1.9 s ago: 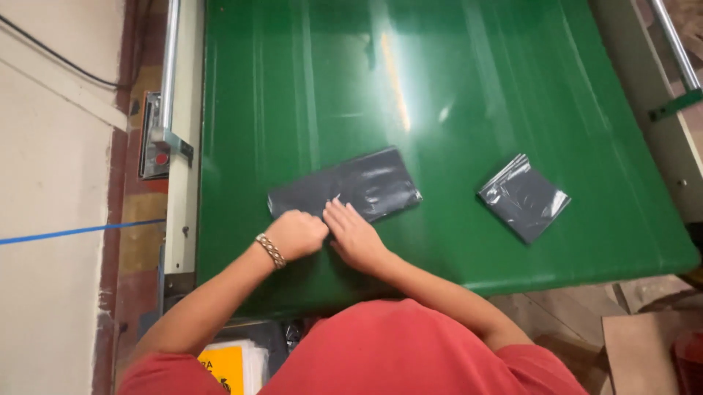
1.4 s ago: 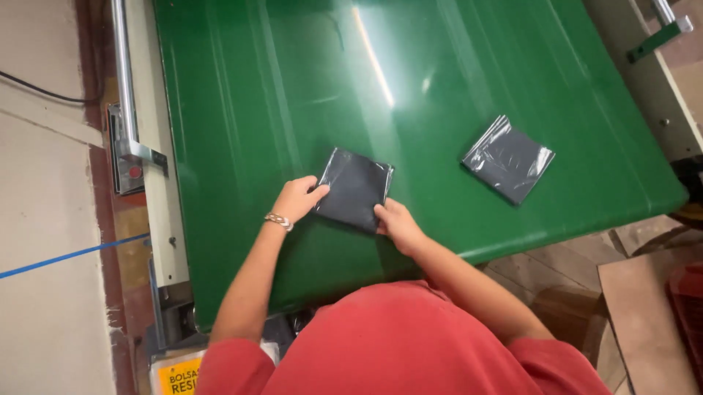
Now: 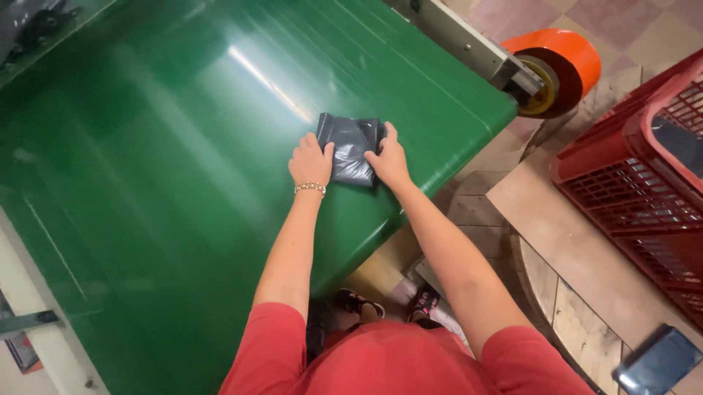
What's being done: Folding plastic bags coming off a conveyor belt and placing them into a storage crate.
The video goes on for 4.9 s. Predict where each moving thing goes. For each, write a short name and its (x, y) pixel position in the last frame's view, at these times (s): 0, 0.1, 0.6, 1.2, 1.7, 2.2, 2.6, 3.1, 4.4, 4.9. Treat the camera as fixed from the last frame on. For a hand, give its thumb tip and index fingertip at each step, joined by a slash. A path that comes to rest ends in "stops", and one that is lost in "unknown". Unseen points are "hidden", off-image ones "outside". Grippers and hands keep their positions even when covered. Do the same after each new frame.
black plastic bag: (350, 149) (351, 149) (418, 171) outside (653, 215) (680, 212) (680, 212) (680, 212) hidden hidden
black plastic bag: hidden hidden hidden hidden hidden hidden hidden hidden (279, 85) (310, 106)
left hand: (334, 145)/(314, 141) (337, 144)/(316, 130) (431, 167)/(425, 154) (465, 247)/(459, 236) (421, 266)/(412, 257) (469, 244)/(469, 238) (526, 244)/(526, 243) (465, 272)/(464, 266) (339, 263)/(326, 250) (380, 228)/(357, 206)
right hand: (366, 153)/(387, 123) (368, 153)/(387, 123) (446, 171)/(455, 127) outside (678, 233)/(674, 233) outside outside (519, 298)/(510, 291) (393, 139)/(409, 115) (400, 133)/(428, 123)

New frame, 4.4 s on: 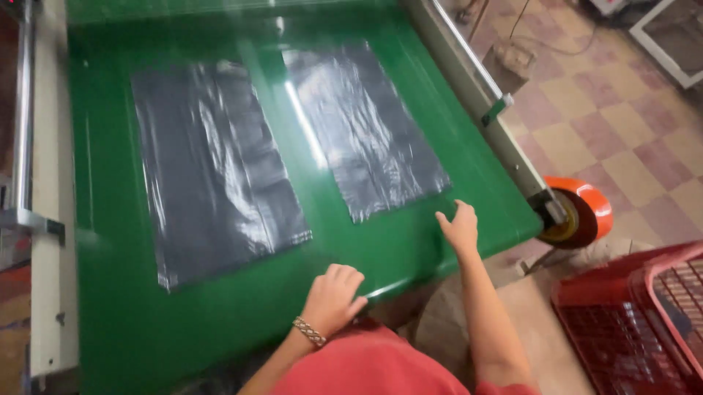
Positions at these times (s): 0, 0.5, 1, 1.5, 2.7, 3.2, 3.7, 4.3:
black plastic bag: (362, 129) (376, 156) (381, 151) (384, 166) (364, 160) (369, 171) (375, 172) (370, 176)
left hand: (367, 300)/(359, 283) (406, 284)/(396, 256) (397, 243)/(392, 231) (366, 224)/(364, 218) (376, 145)/(368, 142) (301, 145)/(328, 152) (347, 172)/(329, 154) (355, 210)/(342, 183)
right hand: (438, 213)/(457, 200) (444, 211)/(467, 213) (461, 172)/(470, 159) (471, 202)/(456, 193) (384, 122)/(389, 114) (417, 174)/(412, 170) (409, 172)/(408, 164) (398, 164)/(406, 138)

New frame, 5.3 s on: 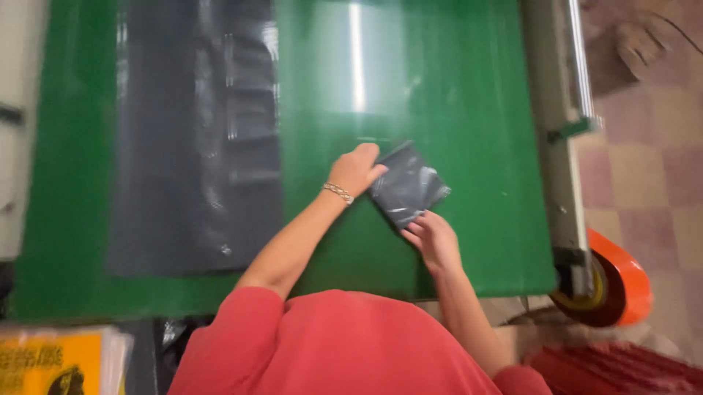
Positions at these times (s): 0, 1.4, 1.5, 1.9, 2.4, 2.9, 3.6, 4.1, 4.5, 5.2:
black plastic bag: (198, 132) (189, 133) (192, 137) (201, 168) (223, 144) (232, 130) (220, 147) (231, 152) (218, 181) (217, 185)
left hand: (385, 171)/(376, 153) (214, 288)/(194, 237) (181, 272)/(161, 237) (118, 291)/(129, 279) (110, 134)/(100, 126) (143, 157)/(148, 162) (154, 194)/(116, 173) (200, 159)/(199, 139) (78, 141)/(134, 146) (144, 183)/(108, 149)
right hand: (418, 217)/(421, 212) (217, 234)/(225, 227) (220, 237)/(230, 233) (235, 270)/(240, 268) (270, 132)/(274, 120) (277, 99)/(287, 93) (275, 164)/(288, 134) (244, 92)/(253, 79) (238, 175)/(229, 177) (214, 219)/(216, 201)

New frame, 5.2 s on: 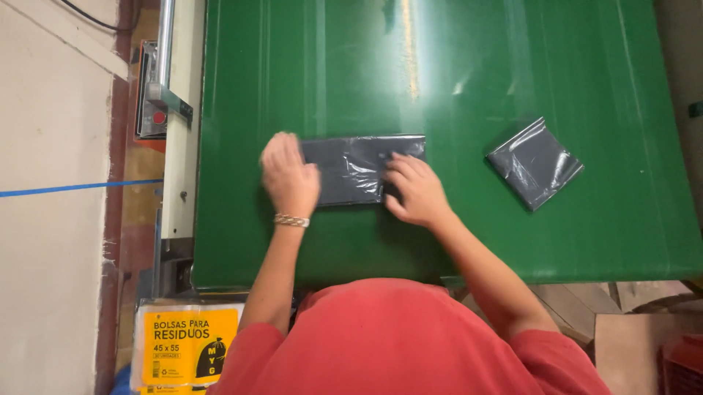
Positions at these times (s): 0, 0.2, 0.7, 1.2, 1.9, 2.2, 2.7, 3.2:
black plastic bag: (354, 170) (349, 176) (358, 181) (379, 189) (507, 180) (552, 164) (550, 168) (657, 274)
left hand: (310, 166)/(291, 135) (346, 188)/(333, 150) (327, 228)/(318, 229) (354, 174)/(341, 181) (485, 153)/(473, 146) (540, 135)/(526, 131) (544, 144)/(522, 133) (640, 252)/(663, 235)
right hand: (385, 195)/(386, 178) (339, 188)/(344, 149) (338, 230)/(327, 201) (393, 205)/(389, 205) (518, 193)/(559, 185) (564, 178)/(611, 171) (568, 184)/(616, 173) (684, 277)/outside

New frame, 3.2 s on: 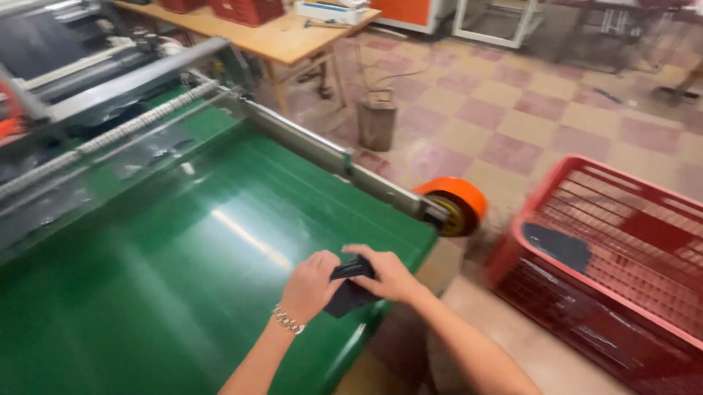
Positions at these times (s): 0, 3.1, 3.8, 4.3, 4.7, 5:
black plastic bag: hidden (173, 212) (252, 256) (245, 251) (235, 265) (244, 286)
left hand: (344, 280)/(336, 263) outside outside/(296, 389) (329, 330)/(294, 310) (273, 354)/(267, 358) (230, 337)/(235, 337)
right hand: (351, 279)/(345, 248) (358, 326)/(360, 306) (346, 263)/(364, 243) (335, 247)/(340, 244) (346, 260)/(334, 259) (341, 272)/(328, 264)

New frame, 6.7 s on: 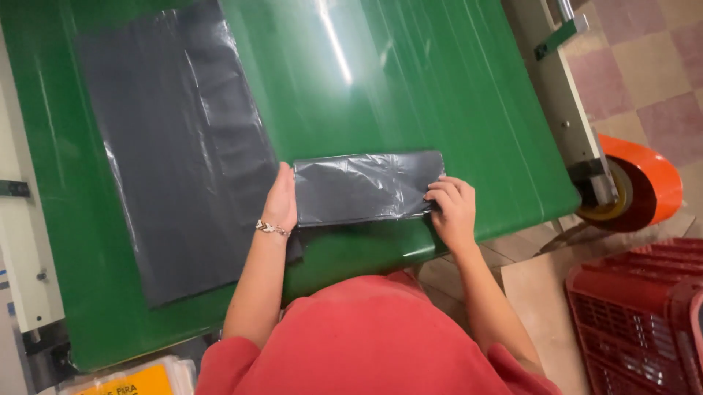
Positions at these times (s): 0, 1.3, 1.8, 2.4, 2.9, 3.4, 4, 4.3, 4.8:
black plastic bag: (368, 189) (378, 200) (403, 189) stops
black plastic bag: (185, 151) (185, 151) (185, 151) (196, 168) (196, 159) (186, 158) (218, 178) (237, 157) (232, 157)
left hand: (281, 168)/(293, 164) (373, 247)/(370, 247) (378, 182)/(364, 186) (293, 283)/(259, 247) (273, 253)/(266, 242) (140, 292)/(147, 282) (110, 207)/(104, 197) (124, 124)/(114, 117) (152, 138)/(142, 137)
right hand: (433, 202)/(428, 199) (359, 247)/(359, 229) (421, 201)/(419, 204) (306, 244)/(301, 226) (283, 245)/(242, 223) (244, 252)/(229, 257) (270, 172)/(270, 170) (240, 97)/(248, 91) (233, 99)/(245, 83)

